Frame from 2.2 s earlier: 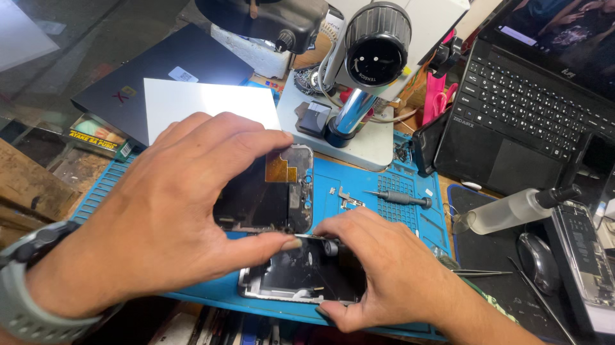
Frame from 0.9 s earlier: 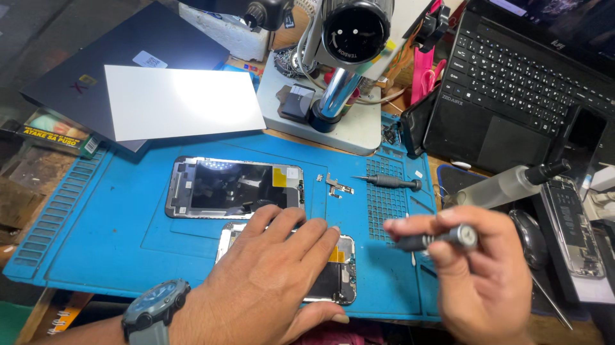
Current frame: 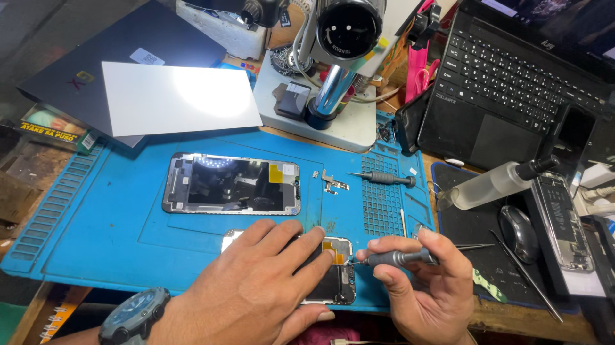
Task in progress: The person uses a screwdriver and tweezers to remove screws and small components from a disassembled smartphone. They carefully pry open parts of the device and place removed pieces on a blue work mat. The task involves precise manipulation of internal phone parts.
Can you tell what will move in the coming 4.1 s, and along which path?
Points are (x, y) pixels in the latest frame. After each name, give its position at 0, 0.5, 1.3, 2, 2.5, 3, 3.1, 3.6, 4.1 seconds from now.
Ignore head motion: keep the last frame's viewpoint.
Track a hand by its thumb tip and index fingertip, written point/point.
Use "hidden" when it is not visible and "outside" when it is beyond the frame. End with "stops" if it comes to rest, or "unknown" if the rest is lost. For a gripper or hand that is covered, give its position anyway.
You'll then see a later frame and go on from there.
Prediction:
phone screen assembly with yellow sticky note: (290, 268) (291, 267) (289, 267) (289, 274) (289, 281) (289, 282) (289, 282) (290, 279) (288, 276)
gray precision screwdriver: (394, 258) (390, 259) (386, 260) (388, 255) (393, 257) (396, 261) (395, 260) (398, 258) (427, 242)
left hand: (327, 322)/(328, 258) (327, 320)/(325, 261) (324, 317)/(327, 259) (343, 242)/(352, 233) (345, 275)/(346, 265) (350, 281)/(347, 269) (352, 281)/(349, 269) (333, 252)/(348, 248) (348, 246)/(354, 209)
right hand: (381, 270)/(424, 230) (376, 273)/(417, 233) (371, 287)/(405, 242) (387, 273)/(412, 235) (390, 278)/(421, 243) (388, 278)/(431, 246) (388, 279)/(422, 241) (389, 273)/(426, 232) (414, 251)/(473, 226)

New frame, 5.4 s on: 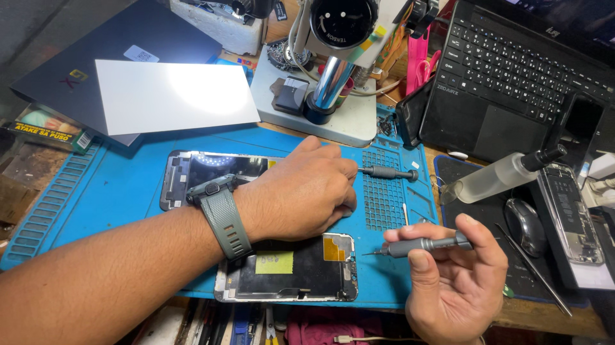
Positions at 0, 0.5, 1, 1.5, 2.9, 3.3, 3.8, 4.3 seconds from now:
gray precision screwdriver: (421, 245) (414, 247) (408, 249) (401, 253) (393, 253) (393, 257) (394, 253) (393, 243)
left hand: (345, 217)/(338, 219) (336, 214)/(342, 215) (338, 239)/(345, 190) (337, 277)/(345, 193) stops
right hand: (415, 249)/(464, 215) (408, 255)/(446, 215) (398, 256)/(436, 223) (389, 262)/(430, 231) (391, 266)/(419, 227) (375, 278)/(414, 243) (387, 271)/(420, 231) (382, 261)/(418, 215)

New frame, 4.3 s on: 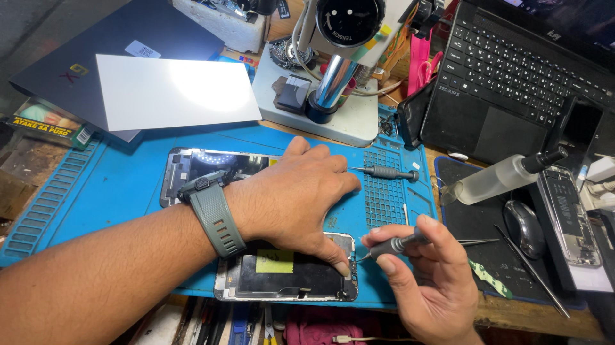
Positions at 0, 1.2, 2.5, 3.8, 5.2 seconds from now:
gray precision screwdriver: (395, 244) (417, 225) (410, 280) (396, 288) (391, 288)
left hand: (339, 280)/(346, 194) (356, 244)/(350, 234) (345, 274)/(366, 197) stops
right hand: (384, 263)/(421, 217) (404, 232)/(451, 206) (405, 292)/(456, 258) (369, 314)/(415, 283) (381, 314)/(406, 282)

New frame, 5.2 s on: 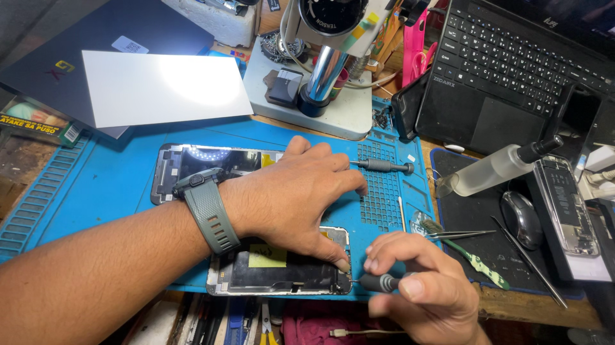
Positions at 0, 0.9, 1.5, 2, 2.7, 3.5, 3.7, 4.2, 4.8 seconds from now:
phone screen assembly with yellow sticky note: (280, 263) (320, 265) (321, 266) (285, 271) (285, 271) (285, 271) (285, 271) (285, 271) (310, 270)
gray precision screwdriver: (384, 283) (395, 223) (405, 208) (403, 236) stops
black screwdriver with yellow cap: hidden hidden hidden (214, 336) (214, 336) (203, 344) outside (413, 279) (414, 276)
left hand: (334, 268)/(356, 191) (322, 310)/(317, 233) (325, 315)/(311, 231) (338, 236)/(311, 220) (336, 190)/(313, 189) (335, 193)/(309, 194) (336, 196)/(310, 196) (331, 227)/(311, 212) (322, 314)/(325, 238)
right hand: (374, 309)/(398, 276) (390, 242)/(391, 215) (392, 234)/(408, 203) (391, 316)/(413, 310) outside outside outside (409, 276)/(432, 253) (393, 283)/(457, 260)

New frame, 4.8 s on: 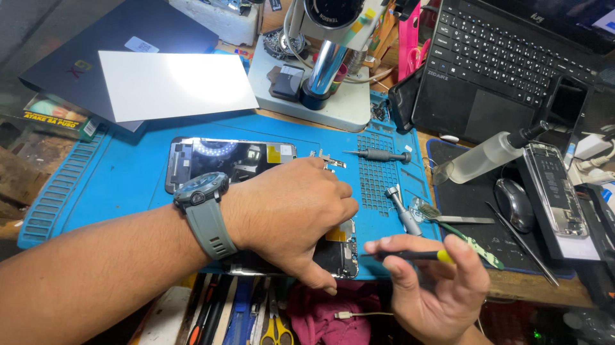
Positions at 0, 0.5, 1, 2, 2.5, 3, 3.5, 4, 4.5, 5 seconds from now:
phone screen assembly with yellow sticky note: (312, 251) (311, 251) (311, 251) (311, 251) (312, 251) (311, 249) (288, 269) (288, 270) (292, 263) (292, 263)
black screwdriver with yellow cap: (413, 255) (410, 259) (404, 261) (396, 264) (394, 265) (399, 264) (398, 265) (401, 257) (426, 243) (428, 235)
left hand: (325, 293)/(327, 221) (320, 295)/(324, 219) (320, 296)/(322, 220) (321, 293)/(320, 222) (319, 293)/(318, 223) (338, 285)/(325, 226) (360, 285)/(355, 268) (362, 281)/(355, 268) (338, 243)/(350, 237) (363, 257)/(356, 244)
right hand: (393, 263)/(454, 237) (389, 266)/(449, 235) (381, 270)/(442, 241) (380, 273)/(423, 245) (391, 285)/(433, 250) (393, 275)/(446, 246) (392, 276)/(446, 250) (391, 272)/(445, 242) (423, 249)/(482, 224) (420, 240)/(482, 221)

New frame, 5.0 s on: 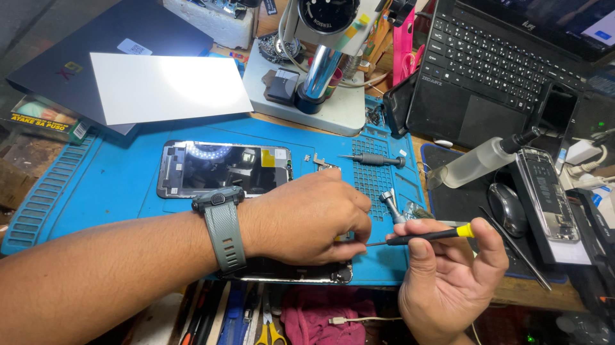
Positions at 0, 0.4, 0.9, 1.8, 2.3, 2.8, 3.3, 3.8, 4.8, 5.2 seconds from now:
phone screen assembly with yellow sticky note: (288, 268) (288, 268) (324, 259) (286, 257) (286, 257) (286, 257) (305, 248) (304, 248) (289, 248) (290, 248)
black screwdriver with yellow cap: (423, 238) (424, 230) (405, 239) (416, 227) (416, 228) (439, 243) (436, 246) stops
left hand: (359, 260)/(353, 247) (351, 246)/(350, 234) (343, 303)/(334, 236) (340, 207)/(344, 200) (360, 233)/(353, 223) (358, 226)/(365, 197) (314, 295)/(330, 256) (314, 295)/(339, 260) (341, 296)/(349, 262) (347, 292)/(352, 260)
right hand: (415, 243)/(475, 223) (416, 237)/(474, 216) (400, 244)/(446, 218) (409, 233)/(452, 210) (406, 236)/(450, 212) (430, 241)/(487, 230) (427, 245)/(489, 235) (426, 247)/(484, 235) (421, 248)/(478, 235) (418, 249)/(476, 234)

